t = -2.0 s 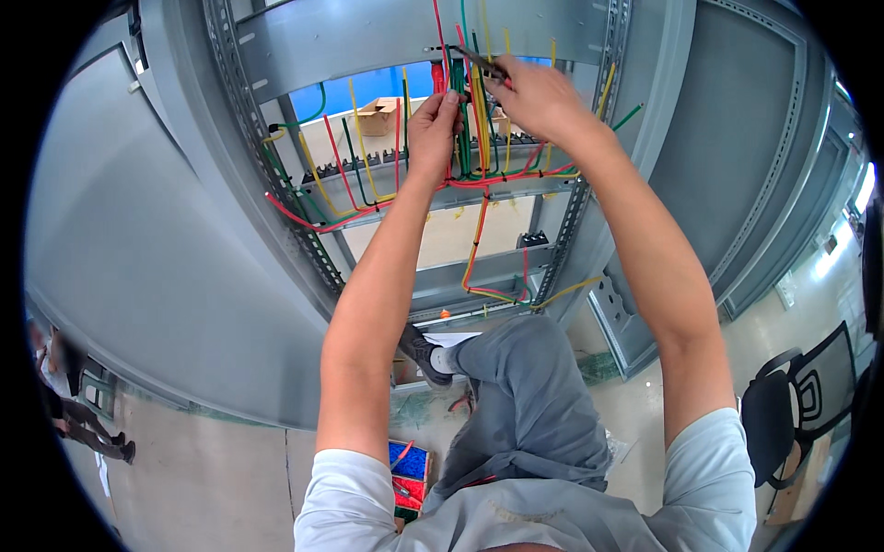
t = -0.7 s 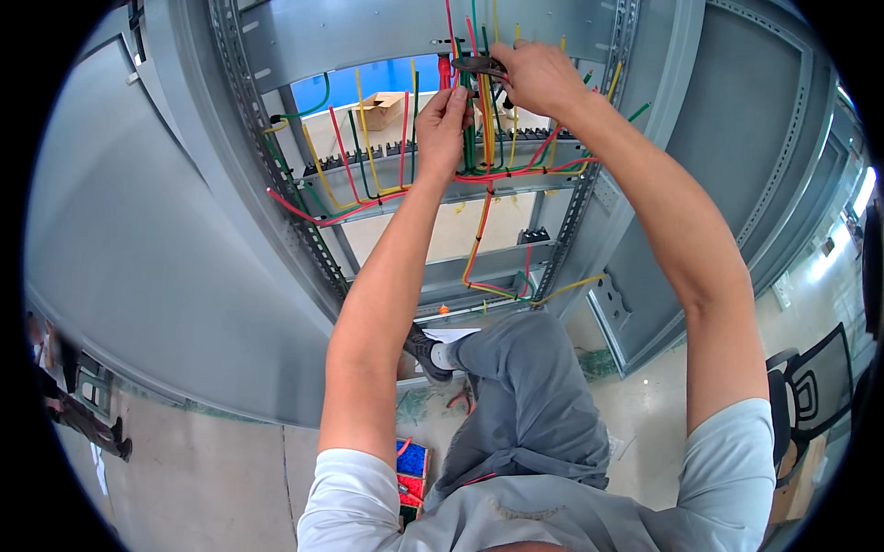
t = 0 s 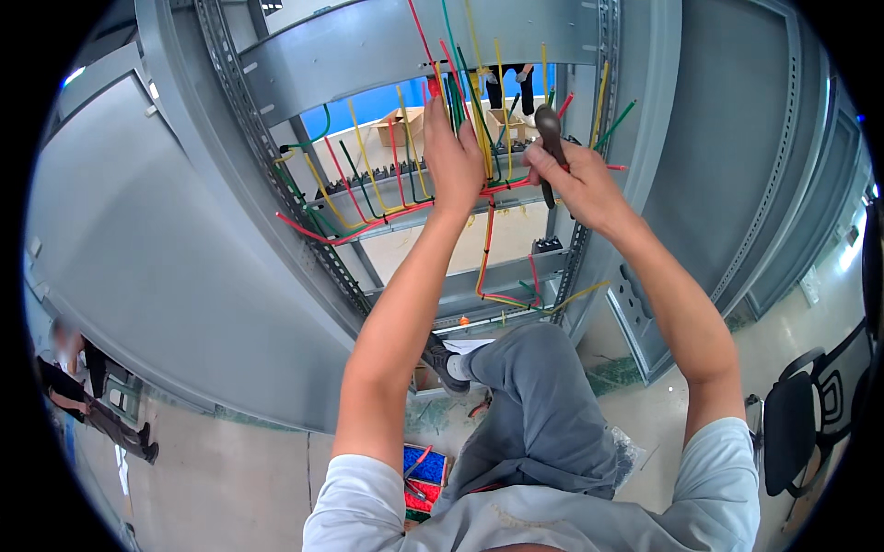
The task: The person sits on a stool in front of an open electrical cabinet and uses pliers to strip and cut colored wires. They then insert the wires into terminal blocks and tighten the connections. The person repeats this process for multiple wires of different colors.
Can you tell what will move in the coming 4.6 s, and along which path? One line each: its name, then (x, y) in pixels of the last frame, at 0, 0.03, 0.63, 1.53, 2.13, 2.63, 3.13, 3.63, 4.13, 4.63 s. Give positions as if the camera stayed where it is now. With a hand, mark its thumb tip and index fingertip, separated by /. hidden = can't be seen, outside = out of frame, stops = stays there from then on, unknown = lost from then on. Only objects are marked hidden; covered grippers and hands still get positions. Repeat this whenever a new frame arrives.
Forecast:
black-handled cutting pliers: (551, 144) (550, 147) (479, 93) (480, 84) (521, 27) (560, 84) (482, 65) (492, 79) (491, 77) (482, 79)
left hand: (467, 120)/(446, 99) (462, 117)/(439, 95) (456, 110)/(457, 107) (461, 114)/(461, 105) (465, 117)/(447, 99) (467, 105)/(452, 96) (466, 96)/(464, 93) (463, 94)/(464, 91) (464, 95)/(467, 91) (466, 96)/(472, 95)
right hand: (532, 151)/(532, 161) (533, 156)/(534, 165) (498, 105)/(500, 87) (509, 84)/(498, 72) (496, 41)/(507, 40) (531, 91)/(527, 104) (492, 73)/(488, 59) (518, 85)/(513, 72) (516, 86)/(511, 68) (506, 82)/(502, 68)

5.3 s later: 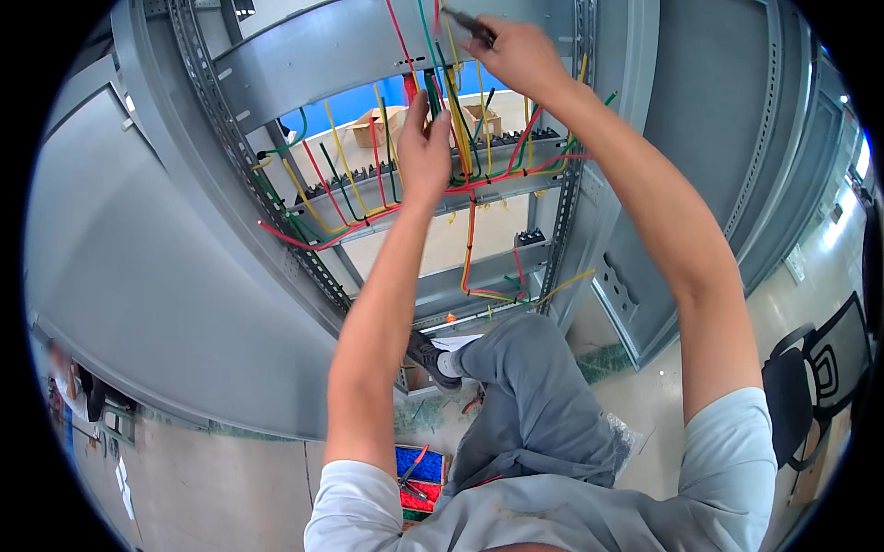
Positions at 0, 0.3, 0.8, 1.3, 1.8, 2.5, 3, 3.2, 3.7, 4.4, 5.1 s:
black-handled cutting pliers: (475, 28) (482, 38) (470, 29) (499, 62) (484, 67) (485, 71) (518, 0) (641, 22) (613, 389) (546, 233) (459, 99)
left hand: (444, 109)/(432, 96) (443, 107)/(438, 104) (454, 92)/(461, 90) (465, 91)/(473, 89) (468, 91)/(476, 90) (465, 94)/(473, 90) (464, 99)/(459, 89) (501, 139)/(456, 96) (471, 111)/(455, 97) (472, 86)/(480, 107) (478, 90)/(484, 105)
right hand: (465, 41)/(477, 37) (468, 59)/(490, 58) (482, 33)/(478, 24) (512, 71)/(512, 58) (486, 80)/(494, 65) (499, 86)/(494, 74) (504, 9)/(515, 9) outside (605, 380)/(599, 367) (549, 236)/(503, 242) (470, 87)/(436, 96)

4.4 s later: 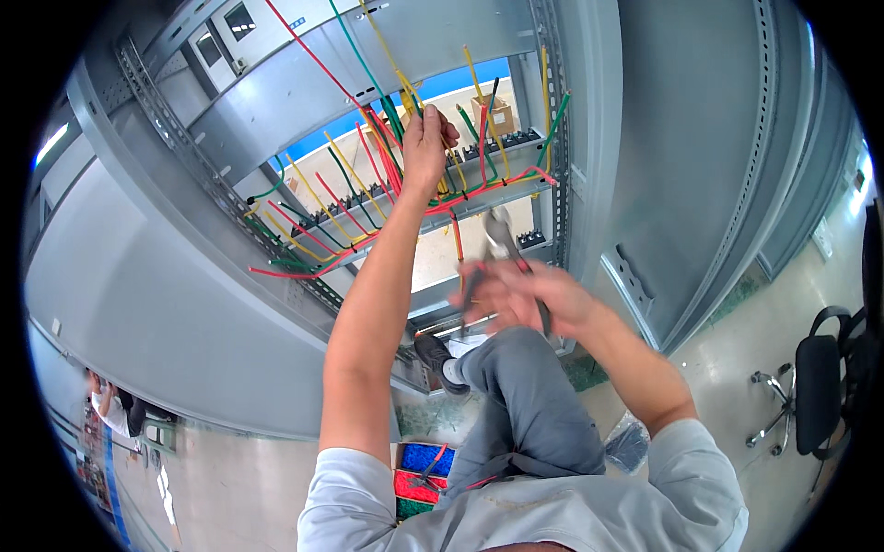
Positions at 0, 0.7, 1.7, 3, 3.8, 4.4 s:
black-handled cutting pliers: (504, 259) (403, 133) (401, 130) (540, 317) (537, 318) (462, 201)
left hand: (431, 105)/(445, 125) (436, 110)/(448, 123) (430, 116)/(443, 126) (470, 129)/(471, 138) (462, 125)/(454, 119) (457, 120)/(462, 116)
right hand: (501, 266)/(463, 271) (408, 120)/(382, 132) (403, 116)/(382, 128) (531, 317)/(523, 326) (535, 313)/(516, 327) (466, 179)/(429, 205)

